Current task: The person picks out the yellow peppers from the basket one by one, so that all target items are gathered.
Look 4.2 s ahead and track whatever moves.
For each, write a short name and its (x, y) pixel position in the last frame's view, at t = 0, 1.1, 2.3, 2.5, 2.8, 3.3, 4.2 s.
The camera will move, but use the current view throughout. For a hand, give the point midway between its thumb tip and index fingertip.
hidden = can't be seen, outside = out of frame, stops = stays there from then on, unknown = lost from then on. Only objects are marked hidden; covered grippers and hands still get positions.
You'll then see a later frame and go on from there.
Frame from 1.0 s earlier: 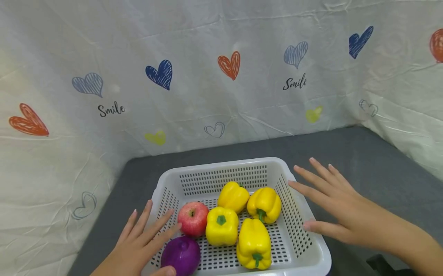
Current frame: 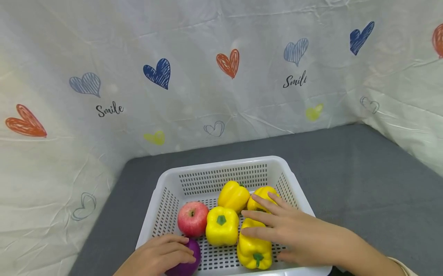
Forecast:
yellow bell pepper: (255, 245) (261, 245) (269, 230) (269, 229) (274, 223) (281, 212) (292, 195)
right hand: (259, 246) (254, 249) (263, 234) (264, 231) (270, 225) (277, 216) (290, 196)

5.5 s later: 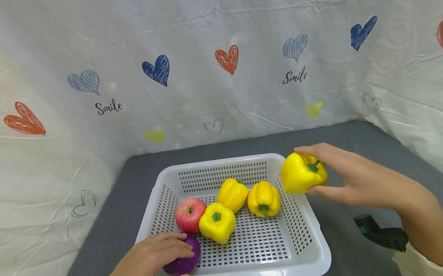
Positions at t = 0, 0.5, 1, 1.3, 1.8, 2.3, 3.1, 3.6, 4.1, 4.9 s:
yellow bell pepper: (303, 172) (310, 167) (315, 164) (315, 164) (312, 168) (312, 173) (310, 175) (310, 176) (310, 177) (312, 179)
right hand: (301, 174) (308, 169) (312, 165) (311, 165) (308, 167) (306, 170) (305, 172) (305, 173) stops

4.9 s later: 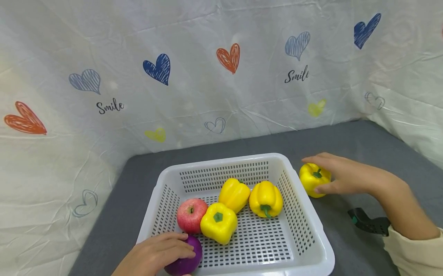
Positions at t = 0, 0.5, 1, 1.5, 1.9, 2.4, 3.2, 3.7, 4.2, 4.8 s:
yellow bell pepper: (219, 223) (219, 223) (219, 223) (219, 223) (219, 223) (216, 223) (221, 230) (226, 235) (229, 234) (233, 232)
right hand: (307, 177) (289, 181) (254, 207) (224, 230) (222, 236) (217, 232) (218, 238) (220, 242) (224, 241) (226, 239)

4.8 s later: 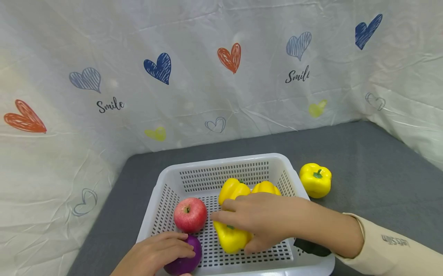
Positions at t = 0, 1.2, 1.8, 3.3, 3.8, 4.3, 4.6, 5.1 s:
yellow bell pepper: (233, 232) (247, 219) (262, 213) (307, 189) (323, 175) (339, 170) (349, 168) (356, 167)
right hand: (226, 239) (240, 225) (254, 218) (300, 191) (320, 179) (335, 173) (344, 170) (352, 167)

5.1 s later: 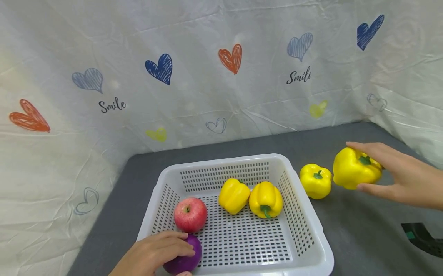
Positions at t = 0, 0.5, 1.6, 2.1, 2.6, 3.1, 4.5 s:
yellow bell pepper: (356, 168) (358, 171) (349, 179) stops
right hand: (352, 168) (353, 170) (342, 177) (340, 179) (339, 179) (339, 180) (309, 171)

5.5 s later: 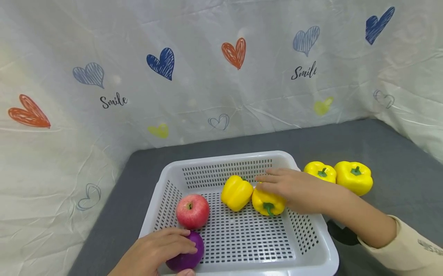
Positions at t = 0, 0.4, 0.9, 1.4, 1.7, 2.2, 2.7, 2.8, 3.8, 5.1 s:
yellow bell pepper: (269, 199) (266, 209) (267, 214) (266, 215) (264, 218) (258, 220) (257, 221) (257, 222) (276, 212) (305, 214)
right hand: (269, 194) (259, 213) (259, 222) (259, 223) (256, 227) (249, 224) (247, 226) (247, 227) (266, 212) (299, 214)

